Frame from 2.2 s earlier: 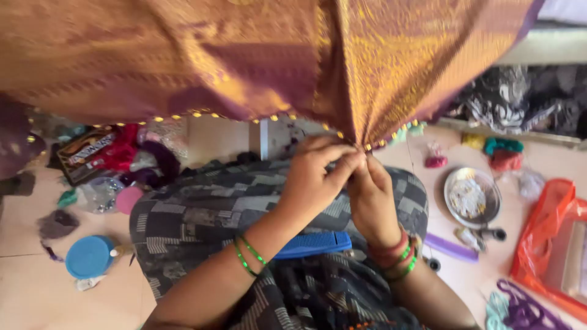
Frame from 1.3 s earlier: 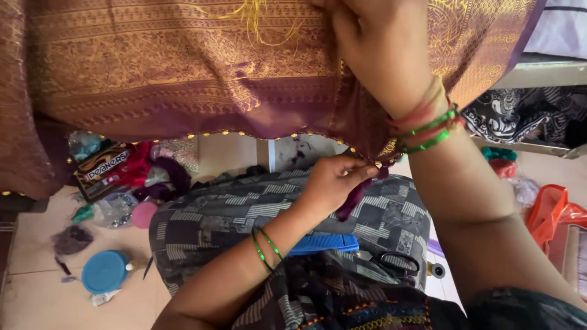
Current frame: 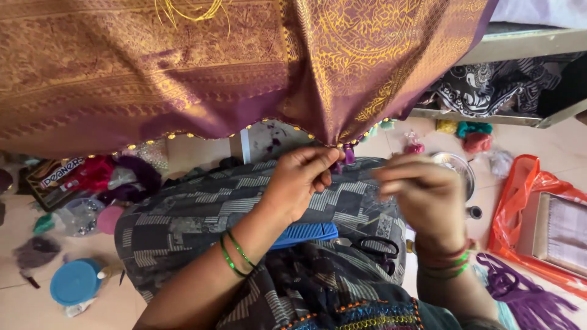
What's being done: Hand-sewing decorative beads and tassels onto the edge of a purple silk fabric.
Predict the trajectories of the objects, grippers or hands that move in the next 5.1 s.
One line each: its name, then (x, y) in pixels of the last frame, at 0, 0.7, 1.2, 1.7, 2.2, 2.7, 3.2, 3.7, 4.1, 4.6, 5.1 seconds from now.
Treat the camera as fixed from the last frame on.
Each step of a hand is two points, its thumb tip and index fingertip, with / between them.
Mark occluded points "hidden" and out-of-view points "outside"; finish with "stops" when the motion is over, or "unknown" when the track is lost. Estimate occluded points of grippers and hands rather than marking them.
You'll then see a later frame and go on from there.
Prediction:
purple and gold silk fabric: (266, 64) (262, 88) (263, 90) (274, 79) (264, 82) (246, 87) (242, 85) (238, 86) (243, 84) (251, 85) (242, 84)
purple tassel thread bundle: (340, 163) (331, 165) (327, 162) (325, 165) (305, 181) (301, 153) (298, 179) (281, 166) (293, 178) (278, 166) (298, 173)
gold thread strand: hidden (329, 197) (316, 187) hidden hidden hidden (313, 156) hidden hidden hidden hidden
left hand: (332, 156)/(339, 156) (321, 153)/(331, 154) (321, 150)/(331, 152) (327, 160)/(330, 160) (318, 166)/(313, 161) (296, 145)/(295, 137) (305, 159)/(309, 150) (304, 156)/(301, 152) (304, 159)/(307, 158) (304, 158)/(296, 153) (306, 155)/(306, 147)
right hand: (387, 185)/(385, 173) (349, 221)/(349, 180) (369, 220)/(372, 184) (364, 205)/(358, 187) (329, 159)/(319, 154) (300, 124)/(299, 123) (316, 162)/(320, 149) (300, 149)/(282, 145) (307, 156)/(309, 142) (307, 153)/(288, 144) (318, 149)/(319, 145)

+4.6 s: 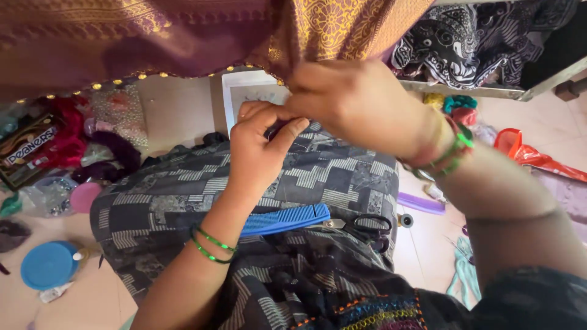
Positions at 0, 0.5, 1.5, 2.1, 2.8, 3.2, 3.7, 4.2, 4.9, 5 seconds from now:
purple and gold silk fabric: (243, 37) (232, 37) (235, 38) (245, 38) (239, 43) (244, 42) (243, 37) (240, 40) (258, 38) (259, 36)
purple tassel thread bundle: (276, 131) (297, 140) (310, 116) (302, 128) (315, 119) (320, 121) (322, 149) (312, 122) (320, 125) (327, 131)
gold thread strand: hidden hidden hidden hidden hidden hidden (328, 121) (314, 117) hidden hidden
left hand: (303, 123)/(295, 117) (305, 120)/(305, 112) (315, 130)/(306, 128) (321, 126)/(320, 122) (318, 133)/(316, 129) (330, 147)/(324, 137) (300, 129)/(309, 110) (300, 111)/(293, 115) (330, 123)/(328, 121) (326, 121)/(324, 117)
right hand: (311, 113)/(290, 103) (319, 112)/(320, 107) (321, 115)/(320, 111) (341, 109)/(334, 104) (325, 137)/(327, 119) (337, 119)/(340, 115) (338, 126)/(340, 119) (346, 122)/(325, 118) (348, 111)/(343, 103) (345, 110)/(345, 86)

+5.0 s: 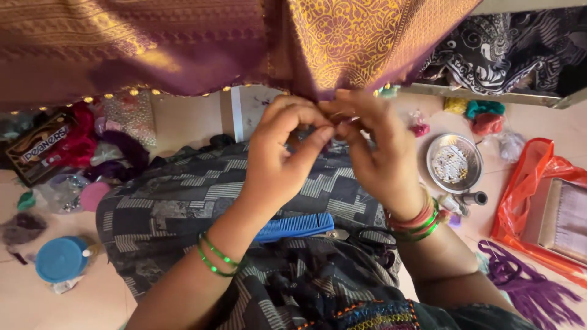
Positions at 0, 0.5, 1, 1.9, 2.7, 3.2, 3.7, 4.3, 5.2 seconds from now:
purple and gold silk fabric: (261, 46) (250, 50) (252, 47) (261, 48) (253, 47) (244, 44) (251, 45) (254, 35) (247, 27)
purple tassel thread bundle: (327, 139) (322, 144) (318, 149) (319, 121) (326, 114) (297, 122) (313, 127) (286, 126) (382, 112)
black-handled scissors: (363, 238) (363, 238) (363, 238) (345, 230) (394, 197) (406, 178) (396, 132) (387, 163) (365, 210)
gold thread strand: hidden hidden (337, 122) hidden (314, 115) hidden hidden hidden hidden
left hand: (328, 129)/(325, 126) (326, 132)/(318, 124) (322, 124)/(314, 123) (315, 138)/(313, 135) (301, 122)/(297, 125) (310, 94)/(290, 66) (317, 112)/(326, 110) (284, 109)/(292, 110) (302, 103)/(291, 84)
right hand: (346, 119)/(346, 96) (334, 125)/(326, 116) (350, 123)/(349, 120) (352, 226)/(348, 218) (416, 243)/(414, 233) (416, 215)/(424, 204) (412, 173)/(426, 146) (400, 196)/(401, 176) (416, 117)/(412, 111)

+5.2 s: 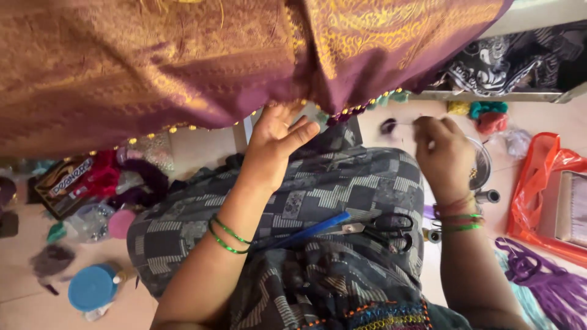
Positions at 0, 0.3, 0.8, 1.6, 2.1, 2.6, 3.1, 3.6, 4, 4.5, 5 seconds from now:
purple and gold silk fabric: (257, 57) (268, 62) (275, 65) (281, 71) (274, 66) (257, 65) (253, 69) (247, 74) (252, 73) (250, 73) (246, 74)
purple tassel thread bundle: (389, 126) (409, 133) (444, 149) (441, 163) (413, 154) (381, 158) (347, 163) (310, 168) (301, 168) (295, 166) (311, 161)
sewing needle: (411, 124) hidden hidden hidden (432, 139) (326, 166) hidden hidden hidden hidden hidden
left hand: (312, 125)/(301, 107) (306, 122)/(315, 114) (311, 120)/(329, 117) (320, 106)/(365, 115) (352, 129)/(366, 130) (357, 195)/(358, 182) (287, 125)/(299, 109) (249, 130)/(302, 127) (276, 143)/(297, 132) (280, 144)/(279, 135) (273, 154)/(274, 168)
right hand: (423, 131)/(419, 124) (440, 110)/(439, 98) (454, 105)/(448, 107) (467, 98)/(463, 109) (441, 126)/(440, 114) (358, 183)/(356, 178) (340, 171)/(345, 164) (314, 182)/(311, 173) (304, 185)/(310, 180) (301, 188)/(304, 183) (323, 167)/(330, 169)

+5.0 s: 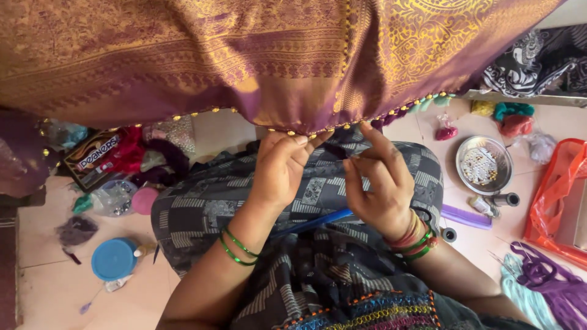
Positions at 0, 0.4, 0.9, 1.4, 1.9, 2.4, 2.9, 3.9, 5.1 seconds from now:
purple and gold silk fabric: (280, 60) (281, 58) (278, 59) (276, 62) (278, 68) (280, 72) (278, 71) (278, 74) (264, 61)
purple tassel thread bundle: (336, 151) (333, 155) (327, 158) (321, 165) (326, 154) (325, 138) (325, 132) (315, 131) (315, 135)
left hand: (298, 142)/(298, 156) (298, 140)/(320, 137) (324, 139)/(318, 111) (317, 136)/(314, 125) (323, 145)/(318, 137) (321, 146)/(321, 134) (308, 126)/(330, 133) (311, 128)/(324, 132) (315, 138)/(320, 137)
right hand: (348, 157)/(356, 160) (335, 163)/(345, 166) (329, 165)/(332, 164) (333, 157)/(336, 151) (348, 144)/(338, 131) (347, 143)/(349, 134) (409, 100)/(416, 99) (353, 201)/(344, 184) (330, 132)/(314, 124)

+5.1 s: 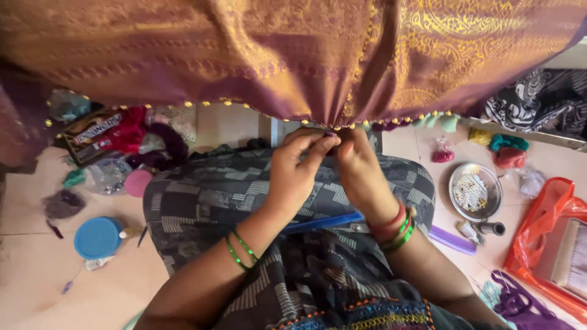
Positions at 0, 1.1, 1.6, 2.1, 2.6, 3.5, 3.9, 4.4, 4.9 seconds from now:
purple and gold silk fabric: (293, 57) (298, 50) (312, 56) (317, 58) (317, 59) (293, 69) (307, 64) (317, 72) (303, 60)
purple tassel thread bundle: (330, 138) (340, 147) (341, 150) (341, 145) (328, 141) (331, 146) (334, 149) (338, 152) hidden
gold thread strand: hidden hidden (317, 131) (330, 151) (333, 160) (340, 178) hidden hidden hidden
left hand: (330, 140)/(334, 140) (338, 142)/(339, 135) (331, 141)/(340, 139) (339, 138)/(344, 135) (314, 129)/(321, 127) (327, 133)/(337, 136) (331, 137)/(335, 139) (338, 161)/(341, 159) (323, 145)/(326, 143)

